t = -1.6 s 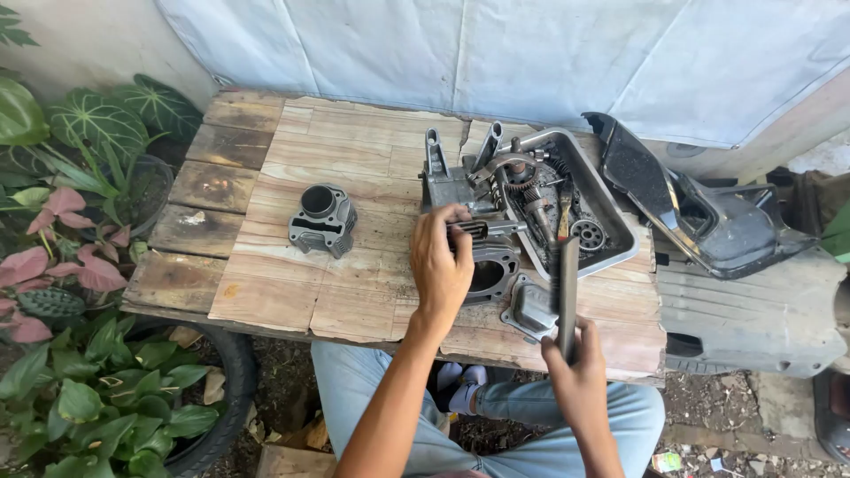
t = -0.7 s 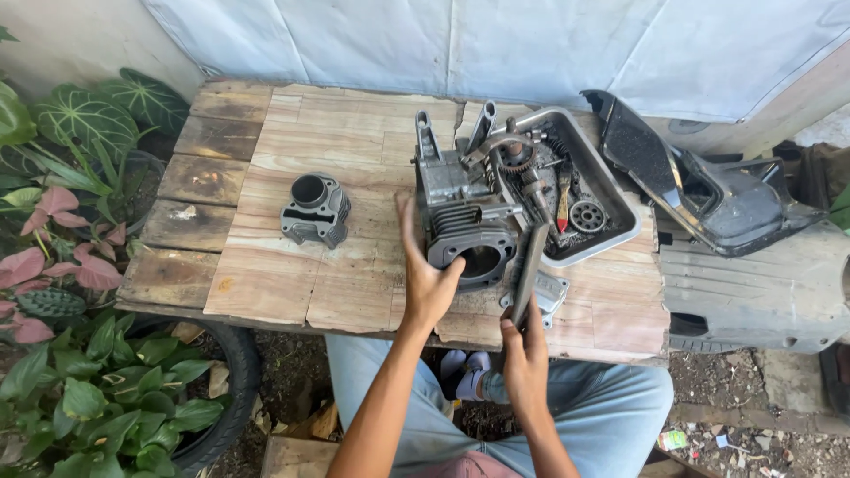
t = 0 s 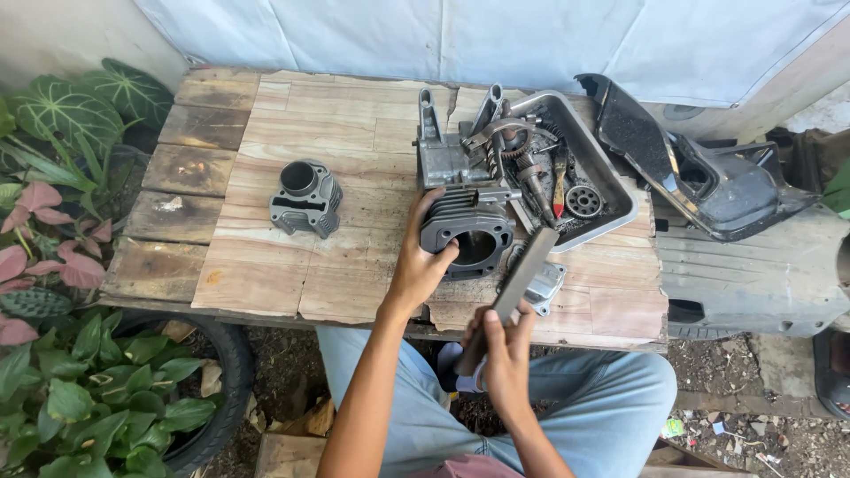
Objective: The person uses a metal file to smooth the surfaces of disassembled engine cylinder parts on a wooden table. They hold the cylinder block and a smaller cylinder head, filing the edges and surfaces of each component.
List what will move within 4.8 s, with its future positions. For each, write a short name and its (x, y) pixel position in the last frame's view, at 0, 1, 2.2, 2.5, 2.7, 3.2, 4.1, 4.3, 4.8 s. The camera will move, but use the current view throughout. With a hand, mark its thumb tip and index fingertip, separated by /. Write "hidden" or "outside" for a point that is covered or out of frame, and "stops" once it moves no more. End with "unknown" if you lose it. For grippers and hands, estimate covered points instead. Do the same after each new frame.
long flat hand brush with dark bristles: (509, 300) (495, 253) (513, 259) (523, 252) (505, 263) (512, 243) (503, 252) (516, 253) (514, 241)
right hand: (490, 316)/(501, 297) (495, 265)/(496, 272) (514, 271)/(520, 257) (523, 265)/(523, 254) (503, 274)/(505, 268) (509, 262)/(518, 253) (503, 270)/(499, 271) (515, 271)/(513, 265) (508, 260)/(515, 247)

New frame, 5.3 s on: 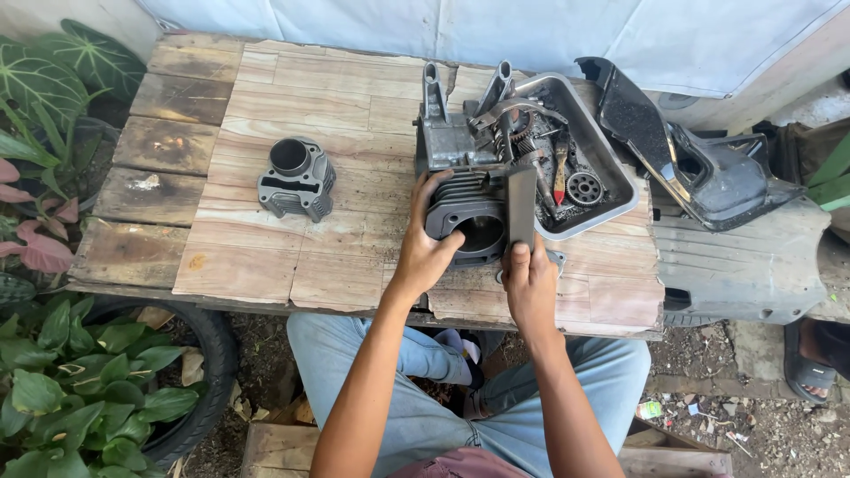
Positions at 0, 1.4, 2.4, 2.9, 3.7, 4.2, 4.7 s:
long flat hand brush with dark bristles: (521, 223) (522, 239) (510, 256) (505, 241) (488, 265) (492, 262) (486, 271)
left hand: (461, 232)/(453, 169) (462, 235)/(452, 169) (456, 241)/(439, 176) (455, 241)/(447, 178) (457, 240)/(444, 178) (456, 240)/(440, 183) (457, 242)/(438, 184)
right hand: (521, 241)/(508, 239) (521, 257)/(519, 251) (515, 271)/(492, 288) (507, 257)/(485, 288) (487, 280)/(469, 310) (491, 278)/(476, 307) (486, 286)/(470, 310)

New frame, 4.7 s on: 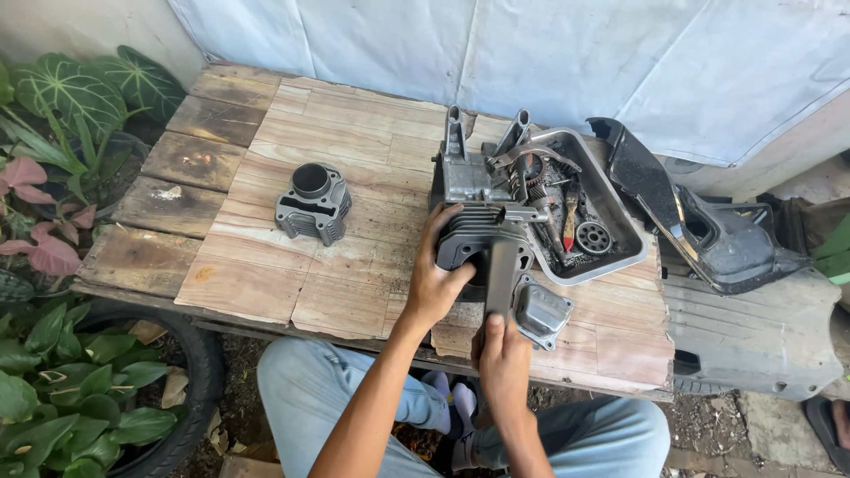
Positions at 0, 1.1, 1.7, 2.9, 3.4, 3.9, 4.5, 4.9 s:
long flat hand brush with dark bristles: (498, 299) (511, 271) (482, 310) (481, 322) (485, 316) (484, 313) (523, 263) (539, 229)
left hand: (472, 267)/(459, 209) (467, 270)/(459, 208) (468, 268)/(460, 208) (475, 262)/(462, 205) (472, 263)/(464, 213) (462, 245)/(466, 214) (459, 220)/(464, 214) (456, 220)/(461, 213)
right hand: (497, 313)/(478, 337) (509, 288)/(489, 320) (483, 320)/(463, 349) (483, 338)/(464, 362) (486, 331)/(469, 349) (485, 328)/(469, 343) (503, 314)/(535, 271) (507, 280)/(551, 235)

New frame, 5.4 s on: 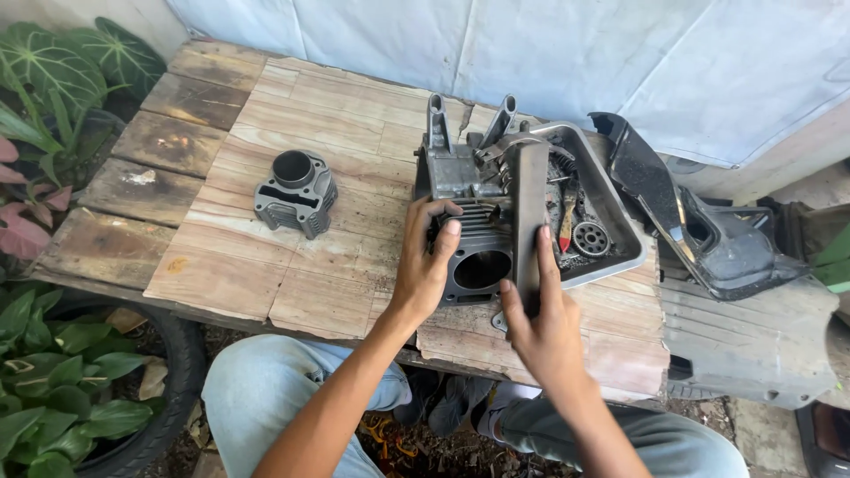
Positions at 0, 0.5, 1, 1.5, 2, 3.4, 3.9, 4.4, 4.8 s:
long flat hand brush with dark bristles: (530, 228) (547, 222) (540, 177) (544, 182) (543, 210) (529, 216) (577, 161) (548, 223) (557, 217)
left hand: (455, 228)/(460, 216) (452, 232)/(459, 211) (456, 163)/(409, 134) (459, 181)/(428, 164) (462, 178)/(463, 172) (457, 187)/(455, 187) (462, 162)/(419, 121) (456, 171)/(426, 130) (454, 167)/(421, 132)
right hand: (505, 284)/(548, 226) (523, 276)/(563, 222) (560, 227)/(567, 176) (567, 226)/(561, 175) (552, 251)/(557, 203) (536, 267)/(554, 198) (585, 198)/(583, 155) (561, 282)/(567, 216) (567, 273)/(580, 206)

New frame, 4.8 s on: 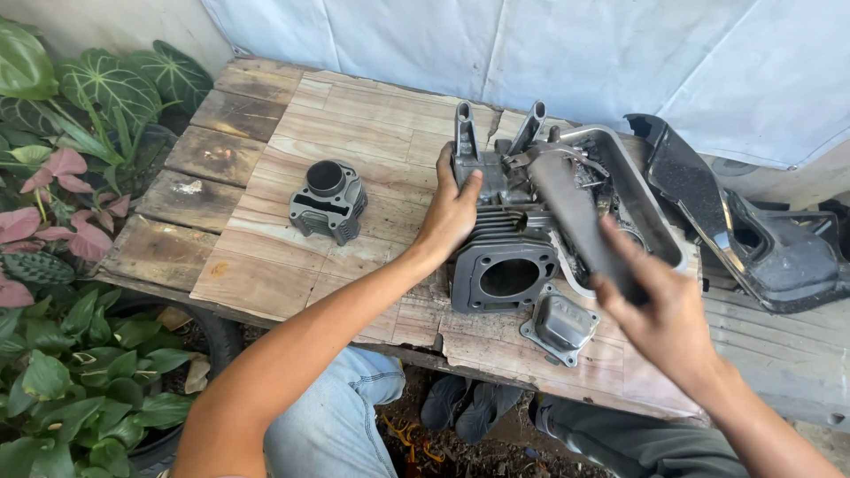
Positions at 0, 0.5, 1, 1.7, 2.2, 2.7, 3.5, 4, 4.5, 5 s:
long flat hand brush with dark bristles: (584, 226) (598, 206) (593, 208) (556, 178) (564, 123) (568, 79) (589, 133) (583, 136) (593, 148) (666, 195)
large grey finned engine block: (498, 210) (498, 207) (500, 205) (484, 184) (479, 156) (484, 144) (492, 150) (489, 143) (497, 142) (496, 146)
small finned metal cylinder barrel: (328, 202) (328, 202) (328, 202) (328, 202) (328, 202) (328, 202) (328, 202) (328, 202) (341, 198) (358, 211)
left hand: (478, 172)/(446, 137) (485, 168)/(454, 138) (491, 154)/(469, 172) (458, 161)/(455, 161) (469, 153)/(450, 152) (476, 154)/(475, 163) (437, 185)/(402, 172) (440, 162)/(433, 143) (381, 207)/(356, 160) (381, 214)/(359, 157)
right hand: (593, 284)/(608, 214) (600, 257)/(615, 200) (521, 265)/(562, 234) (532, 216)/(557, 196) (546, 158)/(569, 135) (556, 133)/(572, 122) (527, 185)/(570, 173) (527, 179)/(570, 167) (547, 197)/(585, 175) (607, 243)/(633, 205)

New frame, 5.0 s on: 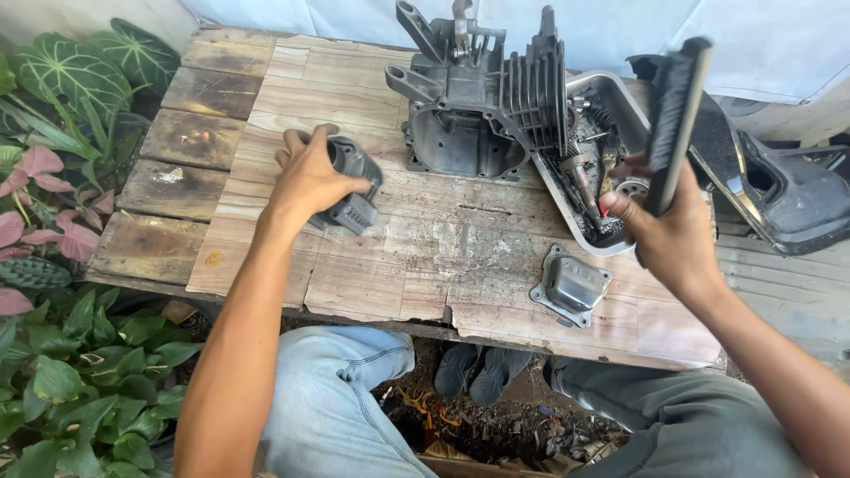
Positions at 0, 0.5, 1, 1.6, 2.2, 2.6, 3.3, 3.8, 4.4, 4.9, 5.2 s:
long flat hand brush with dark bristles: (672, 139) (573, 196) (571, 207) (572, 210) (565, 215) (544, 228) (532, 246) (564, 234) (540, 228) (544, 209) (586, 193)
small finned metal cylinder barrel: (339, 186) (511, 222) (522, 233) (511, 214) (516, 227) (515, 229) (509, 227) (506, 231) (502, 234) (503, 239) (507, 234)
left hand: (364, 188)/(334, 127) (518, 222)/(488, 177) (515, 216)/(489, 207) (517, 245)/(489, 176) (513, 277)/(503, 179) (513, 278)/(488, 202) (499, 280)/(494, 179) (483, 278)/(499, 192) (475, 274)/(499, 190) (486, 285)/(492, 192) (511, 260)/(491, 202)
right hand: (607, 198)/(635, 154) (554, 243)/(561, 230) (571, 244)/(565, 252) (567, 239)/(558, 252) (585, 234)/(582, 214) (559, 269)/(562, 213) (552, 271)/(559, 225) (594, 213)/(605, 198) (567, 212)/(591, 198) (566, 202)/(589, 199) (607, 182)/(629, 175)

